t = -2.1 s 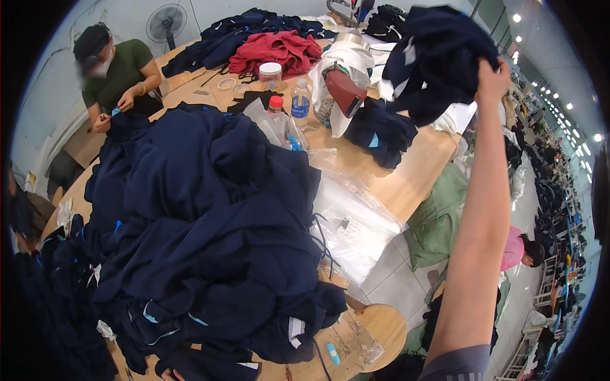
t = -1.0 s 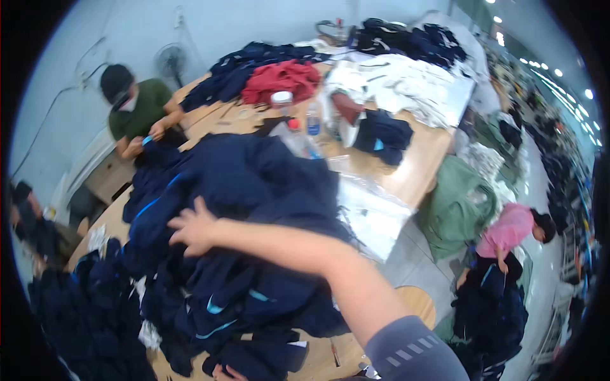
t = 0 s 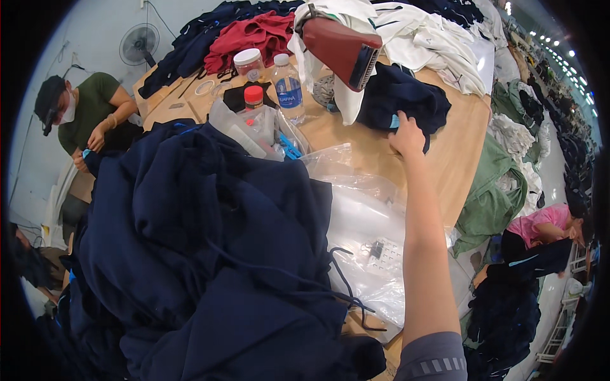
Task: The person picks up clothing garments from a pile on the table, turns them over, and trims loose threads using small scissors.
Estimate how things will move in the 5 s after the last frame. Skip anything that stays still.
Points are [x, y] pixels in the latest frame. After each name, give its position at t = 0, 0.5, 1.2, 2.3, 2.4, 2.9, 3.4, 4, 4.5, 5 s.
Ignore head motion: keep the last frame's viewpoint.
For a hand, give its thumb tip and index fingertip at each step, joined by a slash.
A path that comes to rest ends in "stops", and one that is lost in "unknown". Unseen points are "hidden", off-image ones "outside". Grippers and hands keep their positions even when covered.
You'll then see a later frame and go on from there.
navy garment with teal trim and white stripes: [402, 100] [405, 108] outside hidden hidden hidden hidden hidden hidden outside
navy shirt with blue cuffs and collar: hidden hidden hidden hidden hidden hidden hidden hidden [59, 329] [125, 293]
right hand: [392, 134]/[400, 113] [451, 103]/[459, 91] unknown

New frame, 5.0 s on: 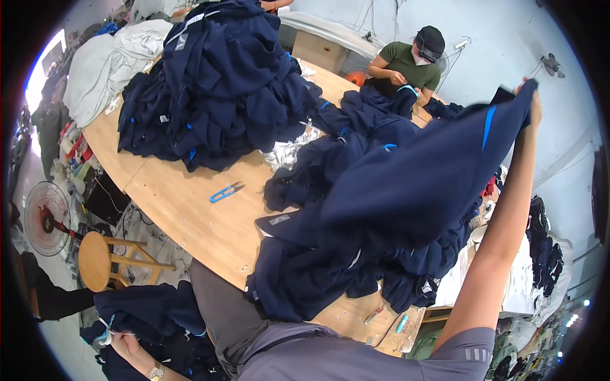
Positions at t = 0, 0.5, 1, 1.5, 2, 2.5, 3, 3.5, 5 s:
navy garment with teal trim and white stripes: [151, 310] [141, 311] [143, 353] outside [135, 356] hidden hidden hidden hidden
navy shirt with blue cuffs and collar: [424, 181] [377, 221] [383, 218] hidden hidden [372, 220] [345, 238] [312, 244] [319, 226]
left hand: [99, 331]/[99, 320] [99, 344]/[100, 340] unknown
right hand: [519, 84]/[512, 78] [397, 172]/[401, 164] [395, 175]/[396, 172] [404, 167]/[405, 165] [403, 168]/[404, 164] [396, 187]/[400, 189] [293, 324]/[302, 319] [352, 270]/[375, 252] [380, 261]/[381, 254]

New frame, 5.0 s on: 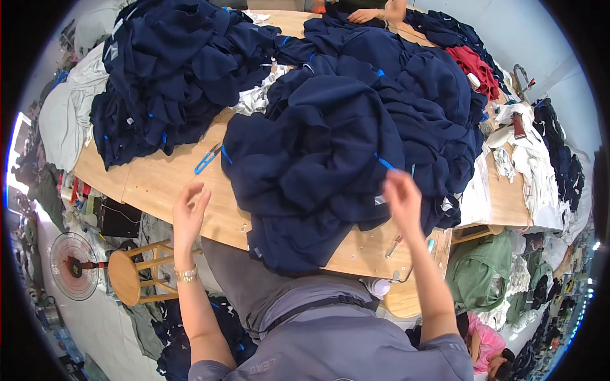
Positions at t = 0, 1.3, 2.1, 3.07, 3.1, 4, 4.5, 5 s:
navy shirt with blue cuffs and collar: [310, 157] [310, 157] [310, 157] [324, 169] [327, 170] [320, 163] [287, 189] [287, 189]
small red-handled thread snips: [394, 246] [394, 246] [394, 246] [394, 246] [394, 246] [394, 246] [394, 246] [409, 243]
left hand: [208, 194]/[201, 187] [248, 190]/[245, 182] [258, 184]/[247, 171] [277, 144]/[266, 135] [278, 142]/[268, 133] [171, 159]/[165, 154] [234, 222]/[227, 204] [271, 238]/[279, 245]
right hand: [387, 184]/[388, 176] [356, 247]/[359, 232] [334, 253]/[337, 240] [352, 200]/[356, 202] [351, 194]/[355, 195] [411, 152]/[417, 119] [402, 259]/[409, 252] [404, 243]/[409, 246]

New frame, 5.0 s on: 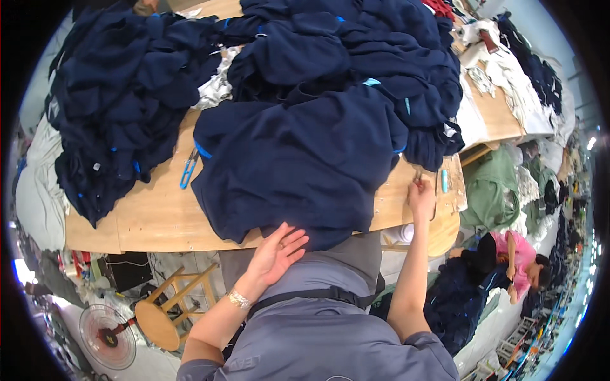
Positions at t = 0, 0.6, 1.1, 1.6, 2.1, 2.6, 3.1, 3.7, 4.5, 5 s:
navy shirt with blue cuffs and collar: [295, 167] [295, 167] [270, 167] [290, 159] stops
small red-handled thread snips: [417, 179] [325, 149] [382, 157] [346, 197] [351, 240] [340, 178] [336, 182] [332, 185] [361, 187] [320, 206]
left hand: [283, 225]/[294, 229] [271, 194]/[277, 199] [224, 184]/[239, 187] [310, 182]/[322, 184] [302, 173]/[318, 174] [301, 171]/[317, 174] [300, 171]/[313, 169] [305, 176]/[316, 174] [308, 181]/[311, 172] [311, 184]/[305, 173]
right hand: [413, 181]/[417, 183] [309, 149]/[322, 122] [361, 143]/[369, 148] [334, 187]/[341, 188] [328, 262]/[324, 249] [335, 190]/[343, 176] [331, 191]/[348, 189] [330, 193]/[344, 190] [340, 186]/[346, 179] [331, 196]/[332, 181]

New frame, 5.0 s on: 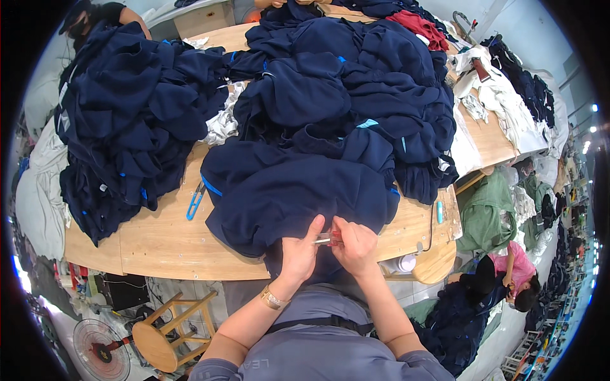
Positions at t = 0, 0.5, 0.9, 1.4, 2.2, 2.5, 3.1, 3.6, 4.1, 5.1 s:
small red-handled thread snips: [326, 241] [349, 226] [354, 219] [354, 217] [353, 216] [363, 213] [354, 216] [360, 214] [339, 228] [353, 238]
left hand: [318, 220]/[312, 210] [317, 217]/[316, 208] [325, 226]/[316, 211] [322, 223]/[312, 209] [322, 227]/[311, 213] [317, 219]/[312, 207] [327, 229]/[318, 217] [316, 217]/[316, 210] [316, 220]/[313, 212] [295, 207]/[316, 215]
right hand: [336, 231]/[338, 218] [337, 222]/[340, 221] [337, 221]/[337, 224] [335, 220]/[334, 221] [334, 223]/[335, 224] [342, 220]/[340, 224] [335, 222]/[334, 225] [349, 222]/[349, 225] [337, 234]/[348, 230] [328, 230]/[336, 223]

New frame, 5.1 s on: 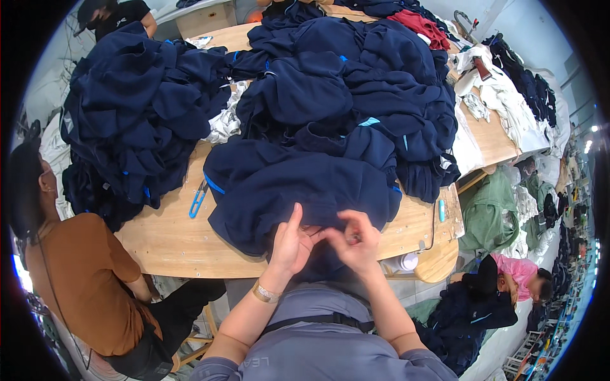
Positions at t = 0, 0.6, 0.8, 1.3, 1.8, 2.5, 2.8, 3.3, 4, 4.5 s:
small red-handled thread snips: [356, 235] [350, 219] [339, 223] [335, 226] [334, 227] [332, 226] [336, 226] [331, 227] [321, 237] [351, 231]
left hand: [298, 204]/[319, 212] [306, 212]/[305, 222] [303, 208]/[305, 218] [301, 211]/[313, 212] [304, 212]/[318, 215] [305, 213]/[319, 217] [304, 211]/[317, 215] [303, 212]/[315, 216] [314, 218]/[319, 225] [307, 209]/[315, 209]
right hand: [331, 228]/[340, 220] [342, 225]/[352, 221] [335, 230]/[347, 226] [333, 234]/[347, 229] [332, 235]/[347, 229] [332, 234]/[346, 227] [335, 234]/[349, 228] [332, 235]/[346, 228] [329, 233]/[327, 222] [331, 225]/[340, 210]

